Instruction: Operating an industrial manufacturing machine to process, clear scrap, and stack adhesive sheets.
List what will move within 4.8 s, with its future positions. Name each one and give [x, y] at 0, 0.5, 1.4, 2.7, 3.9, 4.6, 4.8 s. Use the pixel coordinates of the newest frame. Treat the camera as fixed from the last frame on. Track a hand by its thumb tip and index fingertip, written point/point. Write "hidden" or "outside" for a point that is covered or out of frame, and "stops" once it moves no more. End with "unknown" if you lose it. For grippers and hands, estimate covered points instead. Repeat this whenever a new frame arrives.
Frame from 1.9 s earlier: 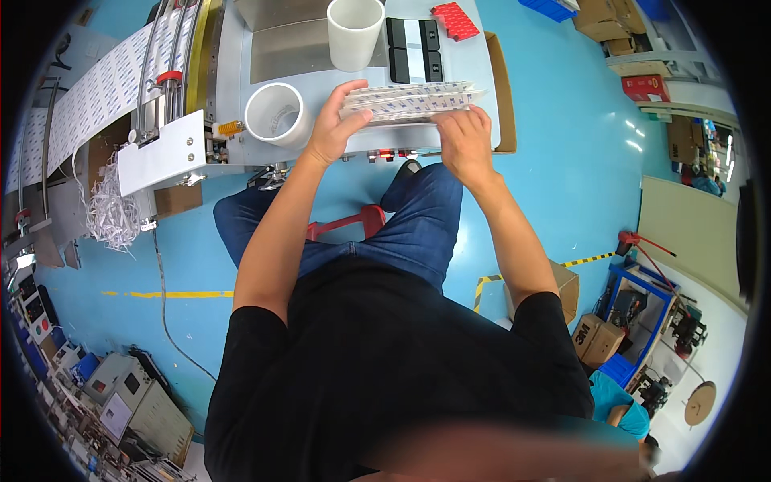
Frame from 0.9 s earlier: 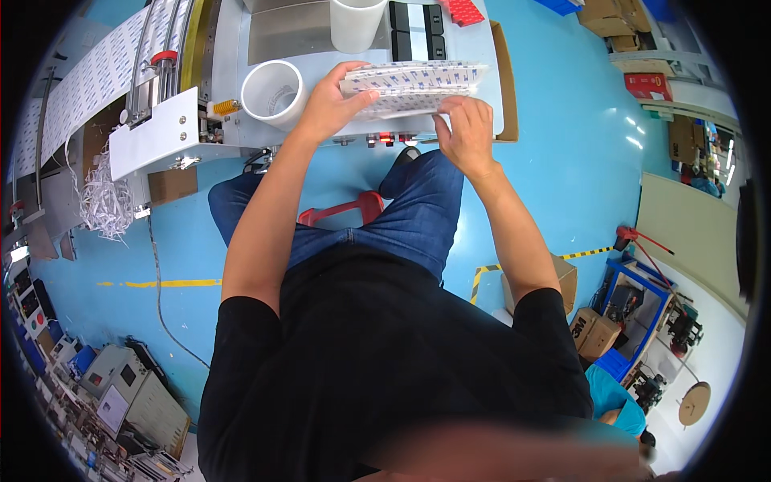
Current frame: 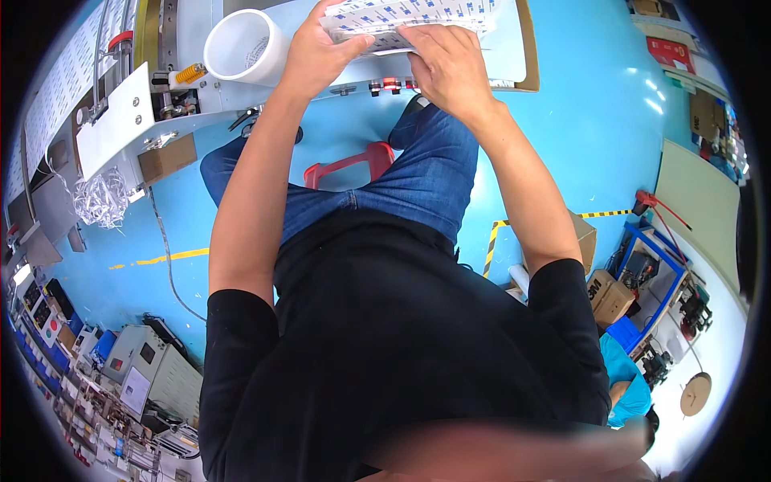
stack of blue-printed adhesive sheets: [405, 20] [405, 20] [409, 20] [412, 26] [392, 28] stops
left hand: [370, 37]/[355, 1] [367, 37]/[355, 1] [376, 41]/outside [371, 28]/[353, 3] outside outside outside
right hand: [420, 54]/[402, 31] [413, 66]/[395, 53] [427, 74]/[409, 64] [438, 65]/[426, 61] [434, 44]/[431, 42] [436, 43]/[430, 38] [431, 41]/[426, 35]

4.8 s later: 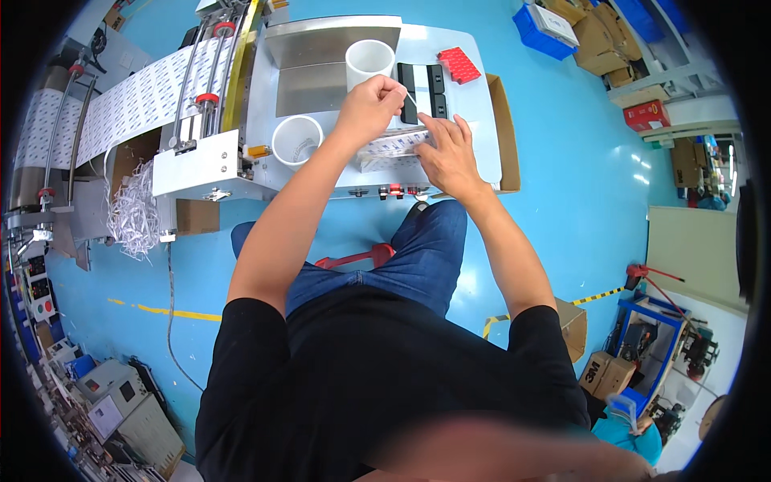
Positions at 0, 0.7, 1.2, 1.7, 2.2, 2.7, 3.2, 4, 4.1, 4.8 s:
stack of blue-printed adhesive sheets: [398, 146] [400, 145] [419, 145] [431, 143] [434, 142] [430, 137] [394, 143] [413, 143] stops
left hand: [404, 93]/[403, 97] [141, 223]/[144, 227] [133, 170]/[136, 169] [128, 159]/[128, 157] [137, 165]/[136, 161] [136, 159]/[133, 158] [249, 242]/[253, 232] [386, 159]/[363, 123] [387, 161]/[364, 123] [377, 156]/[368, 129]
right hand: [426, 156]/[422, 152] [439, 153]/[436, 149] [453, 153]/[448, 149] [457, 156]/[450, 149] [458, 153]/[449, 146] [452, 147]/[445, 141] [428, 148]/[425, 140] [445, 164]/[440, 159] [446, 165]/[439, 158] [435, 165]/[431, 153]

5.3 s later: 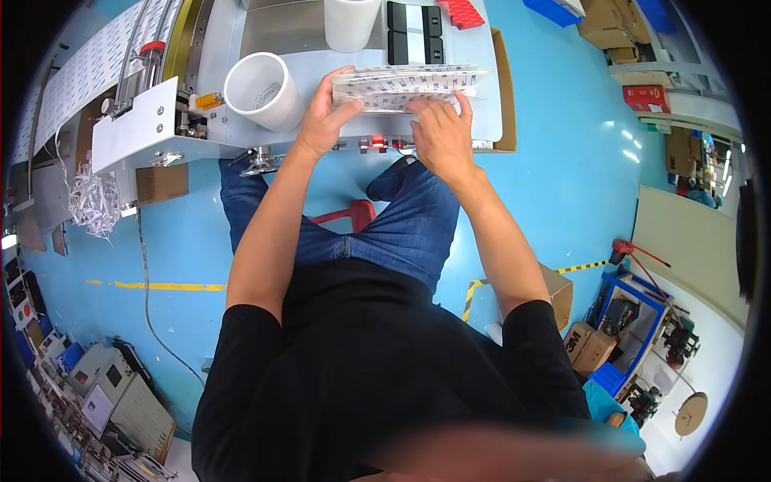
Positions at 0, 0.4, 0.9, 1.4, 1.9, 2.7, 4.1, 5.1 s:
stack of blue-printed adhesive sheets: [404, 88] [408, 90] [404, 88] [407, 90] [407, 86] [406, 85] [386, 88] [378, 90]
thin bundle of white-backed adhesive sheets: hidden hidden hidden hidden hidden hidden [427, 167] [461, 167]
left hand: [360, 102]/[353, 69] [359, 95]/[353, 67] [360, 96]/[352, 69] [359, 103]/[346, 75] [366, 104]/[347, 68] [367, 108]/[352, 64] [358, 97]/[345, 85] [402, 170]/[421, 145]
right hand: [420, 126]/[414, 106] [428, 121]/[431, 95] [424, 134]/[405, 115] [443, 143]/[426, 131] [436, 118]/[429, 98] [426, 124]/[419, 106] [450, 181]/[445, 179] [506, 205]/[498, 201]

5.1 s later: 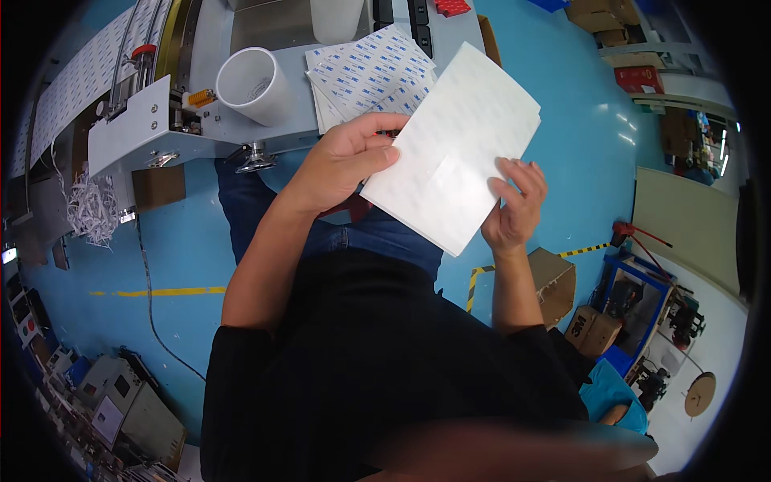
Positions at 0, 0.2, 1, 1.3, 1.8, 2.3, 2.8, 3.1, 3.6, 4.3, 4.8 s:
thin bundle of white-backed adhesive sheets: [455, 147] [462, 147] [373, 86] [378, 81] [375, 86] [369, 84] [367, 84] [355, 81] [352, 78] [336, 81] [328, 74]
left hand: [396, 152]/[414, 127] [395, 150]/[414, 123] [379, 112]/[385, 99] [401, 133]/[400, 114] [392, 136]/[393, 120] [387, 132]/[386, 113] [392, 137]/[385, 112] [365, 118]/[365, 102] [365, 117]/[360, 94] [339, 111]/[340, 95] [337, 111]/[339, 98]
right hand: [503, 184]/[495, 179] [525, 182]/[537, 160] [476, 151]/[476, 130] [425, 147]/[442, 115] [423, 156]/[442, 122] [419, 157]/[439, 115] [410, 150]/[432, 112] [415, 161]/[431, 120] [410, 156]/[426, 118] [404, 169]/[399, 137] [395, 157]/[390, 158]

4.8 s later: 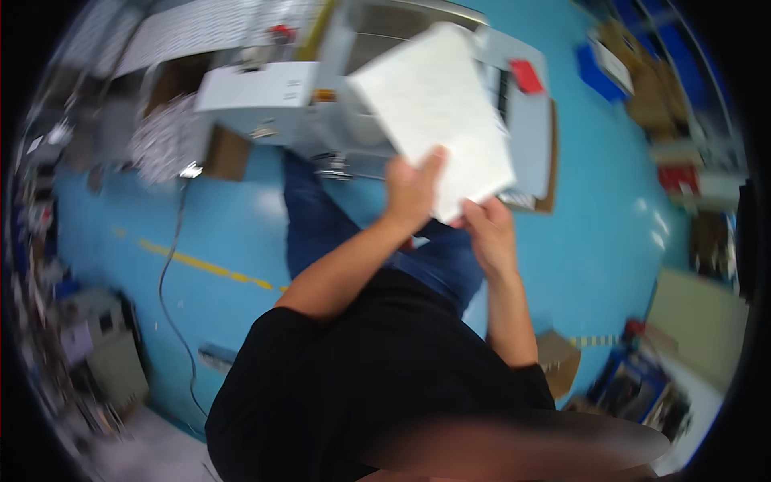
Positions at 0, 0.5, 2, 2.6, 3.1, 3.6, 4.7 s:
stack of blue-printed adhesive sheets: [498, 126] [498, 126] [498, 126] [498, 126] [498, 126] [498, 126] [429, 141]
thin bundle of white-backed adhesive sheets: [436, 118] [408, 117] [415, 204] [421, 196] [426, 206] [469, 253] [487, 169]
left hand: [440, 150]/[441, 141] [406, 148]/[408, 135] [410, 219]/[416, 204] [413, 217]/[418, 205] [419, 218]/[425, 204] [452, 241]/[475, 252] [419, 159]/[399, 146]
right hand: [466, 202]/[461, 203] [504, 196]/[501, 197] [400, 176]/[404, 167] [407, 274]/[409, 244] [386, 139]/[364, 87] [507, 240]/[524, 209] [530, 170]/[526, 161]

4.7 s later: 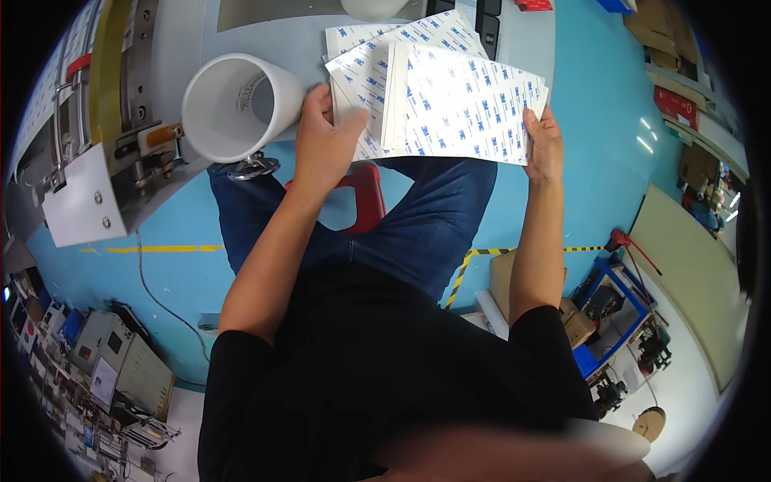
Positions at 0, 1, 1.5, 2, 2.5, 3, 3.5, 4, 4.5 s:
stack of blue-printed adhesive sheets: [376, 78] [384, 91] [415, 113] [426, 123] [484, 125] [447, 144] [467, 123] [461, 110] [465, 111]
thin bundle of white-backed adhesive sheets: [464, 102] [457, 99] [423, 140] [418, 130] hidden hidden hidden hidden hidden
left hand: [363, 111]/[334, 90] [348, 125]/[342, 114] [373, 161]/[352, 145] [392, 134]/[384, 114] [394, 150]/[395, 108] [387, 140]/[374, 89] [404, 110]/[383, 54] [406, 108]/[380, 46] [389, 86]/[380, 50]
right hand: [527, 110]/[520, 93] [520, 97]/[511, 84] [474, 131]/[482, 121] [469, 117]/[479, 105] [494, 133]/[514, 92] [461, 134]/[498, 95] [512, 123]/[573, 110] [462, 131]/[453, 109] [454, 129]/[459, 98]

